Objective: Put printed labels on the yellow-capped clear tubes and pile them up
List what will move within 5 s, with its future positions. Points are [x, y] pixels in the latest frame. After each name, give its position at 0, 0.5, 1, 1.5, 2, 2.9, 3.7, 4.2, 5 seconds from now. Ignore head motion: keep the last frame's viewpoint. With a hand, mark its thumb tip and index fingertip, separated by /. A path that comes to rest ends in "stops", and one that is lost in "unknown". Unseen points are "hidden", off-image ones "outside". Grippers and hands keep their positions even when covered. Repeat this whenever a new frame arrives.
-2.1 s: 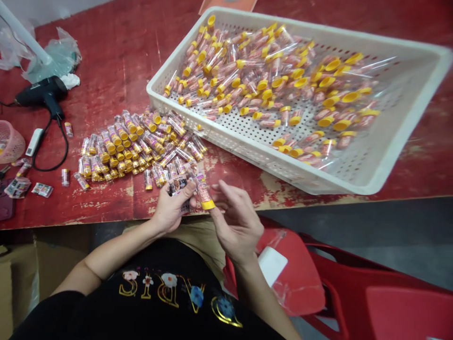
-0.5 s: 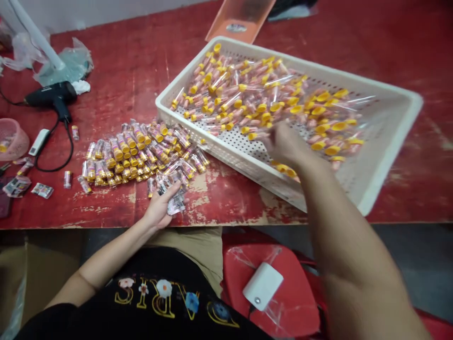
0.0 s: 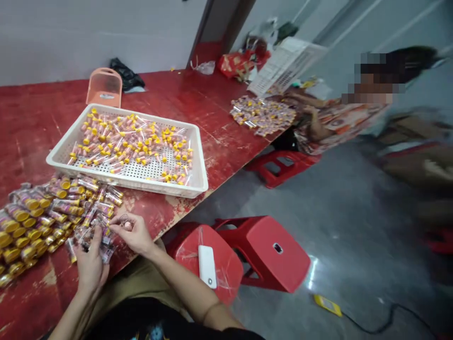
stack of printed labels: [98, 243] [95, 247] [95, 245] [98, 248] [101, 257] [104, 265] [105, 272] [100, 273] [90, 263]
yellow-capped clear tube: [126, 226] [126, 230] [130, 224] [129, 236] [120, 246] [119, 248] [116, 253] [113, 254] [103, 238]
left hand: [99, 225]/[95, 221] [103, 228]/[101, 233] [102, 229]/[100, 229] [101, 229]/[99, 225] [106, 237]/[105, 236] [109, 244]/[112, 241] [114, 253]/[114, 244] [104, 251]/[102, 237] [96, 246]/[90, 236]
right hand: [104, 226]/[108, 227] [110, 228]/[114, 229] [120, 227]/[121, 219] [122, 245]/[121, 228] [127, 255]/[117, 238] [130, 254]/[123, 243] [127, 253]/[121, 245] [124, 255]/[119, 250] [112, 239]/[111, 234]

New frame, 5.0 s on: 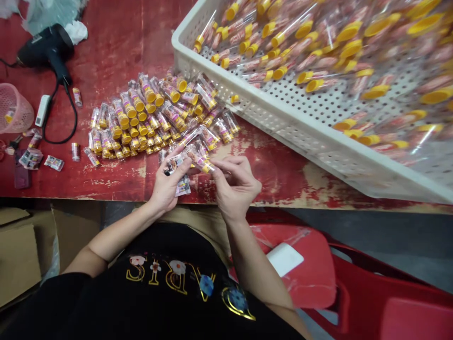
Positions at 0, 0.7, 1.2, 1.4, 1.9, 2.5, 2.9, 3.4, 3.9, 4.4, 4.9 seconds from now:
stack of printed labels: [178, 174] [176, 175] [185, 172] [187, 169] [184, 170] [182, 167] [180, 162] [189, 171] [190, 173] [192, 174] [193, 176]
yellow-capped clear tube: hidden hidden hidden hidden [221, 165] [229, 163] [247, 160] [250, 172] [255, 185] [254, 189] [248, 193]
left hand: [193, 161]/[183, 148] [184, 160]/[179, 152] [200, 158]/[193, 155] [205, 156]/[194, 154] [199, 155]/[189, 152] [199, 153]/[183, 153] [199, 145]/[184, 137] [209, 157]/[195, 145] [211, 156]/[199, 148] [214, 157]/[203, 146] [216, 161]/[205, 157]
right hand: [212, 165]/[211, 159] [212, 161]/[211, 154] [301, 75]/[319, 70] [306, 69]/[319, 75] [195, 166]/[202, 166] [205, 157]/[211, 156] [249, 156]/[234, 152] [255, 177]/[263, 155] [265, 200]/[268, 180] [269, 206]/[271, 186] [254, 202]/[264, 188]

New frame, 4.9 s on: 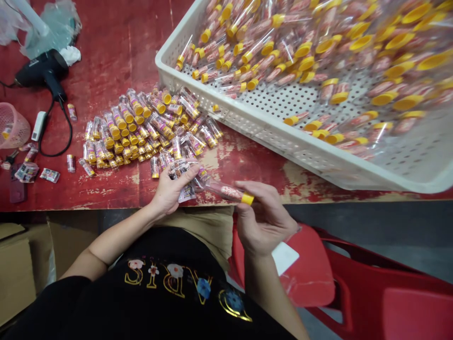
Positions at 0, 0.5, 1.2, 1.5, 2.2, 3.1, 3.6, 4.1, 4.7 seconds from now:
stack of printed labels: [182, 180] [181, 180] [184, 184] [184, 189] [157, 193] [130, 194] [139, 200] [133, 197] [137, 193]
yellow-capped clear tube: [230, 193] [239, 193] [206, 180] [203, 178] [168, 180] hidden hidden hidden hidden
yellow-capped clear tube: hidden hidden hidden hidden hidden hidden [252, 126] [162, 180] [161, 172]
left hand: [200, 166]/[192, 162] [197, 164]/[189, 164] [204, 179]/[193, 160] [211, 192]/[190, 156] [174, 189]/[159, 163] [134, 186]/[131, 181] [145, 193]/[136, 184] [134, 184]/[132, 180] [133, 175]/[140, 181]
right hand: [237, 201]/[243, 188] [250, 201]/[254, 186] [218, 200]/[229, 180] [214, 191]/[218, 178] [179, 189]/[175, 180] [258, 74]/[258, 84] [241, 118]/[229, 118] [145, 181]/[154, 179] [147, 171]/[150, 165]

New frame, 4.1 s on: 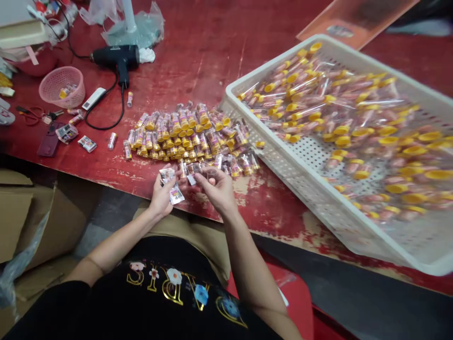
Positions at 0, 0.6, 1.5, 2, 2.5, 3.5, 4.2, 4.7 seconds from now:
stack of printed labels: [171, 185] [183, 181] [191, 185] [192, 186] [190, 193] [184, 190] [164, 176] [160, 190]
yellow-capped clear tube: [210, 179] [214, 171] [237, 184] [217, 181] [213, 182] [201, 180] [180, 169] [180, 169]
left hand: [181, 173]/[174, 170] [193, 163]/[186, 173] [203, 162]/[196, 173] [207, 167]/[196, 176] [210, 179]/[202, 182] [202, 182]/[192, 186] [175, 167]/[172, 165] [168, 177]/[165, 179]
right hand: [195, 174]/[199, 176] [204, 165]/[202, 162] [229, 191]/[242, 177] [226, 204]/[230, 183] [218, 198]/[227, 176] [209, 191]/[212, 178] [328, 143]/[323, 137] [299, 143]/[322, 151]

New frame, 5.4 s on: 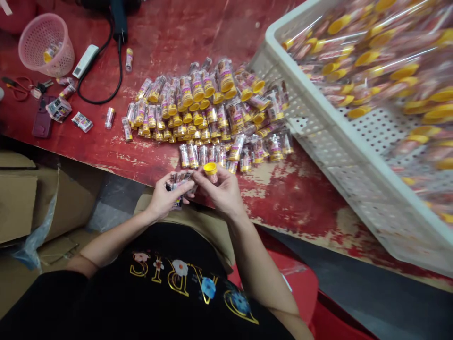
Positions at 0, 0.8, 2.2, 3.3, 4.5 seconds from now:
stack of printed labels: [179, 188] [192, 173] [211, 183] [204, 182] [198, 185]
yellow-capped clear tube: [211, 173] [244, 161] [274, 182] [262, 191] [237, 183]
left hand: [195, 183]/[188, 178] [214, 161]/[206, 162] [237, 162]/[214, 171] [223, 167]/[213, 181] [220, 173]/[208, 175]
right hand: [193, 175]/[198, 178] [222, 165]/[232, 167] [282, 192]/[290, 173] [252, 200]/[287, 196] [229, 182]/[228, 178]

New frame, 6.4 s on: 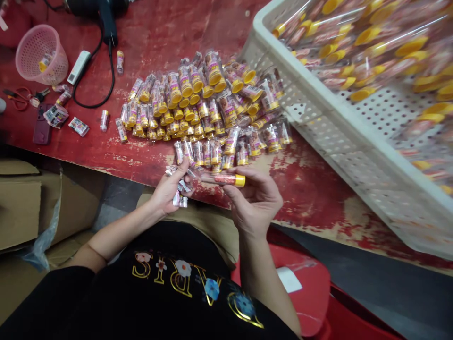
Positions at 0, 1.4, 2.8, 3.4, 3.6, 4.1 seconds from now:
stack of printed labels: [178, 186] [159, 181] [188, 163] [194, 167] [196, 170] [199, 178]
yellow-capped clear tube: [224, 179] [165, 164] hidden [176, 148] stops
yellow-capped clear tube: hidden hidden [347, 76] [271, 175] [262, 182] [268, 178]
left hand: [193, 156]/[187, 171] [170, 165]/[167, 176] [206, 141]/[193, 152] [214, 153]/[203, 162] [214, 154]/[204, 164] [219, 162]/[211, 163]
right hand: [222, 187]/[240, 172] [179, 173]/[174, 164] [322, 74]/[350, 75] [260, 181]/[308, 166] [247, 191]/[281, 182] [267, 183]/[276, 177]

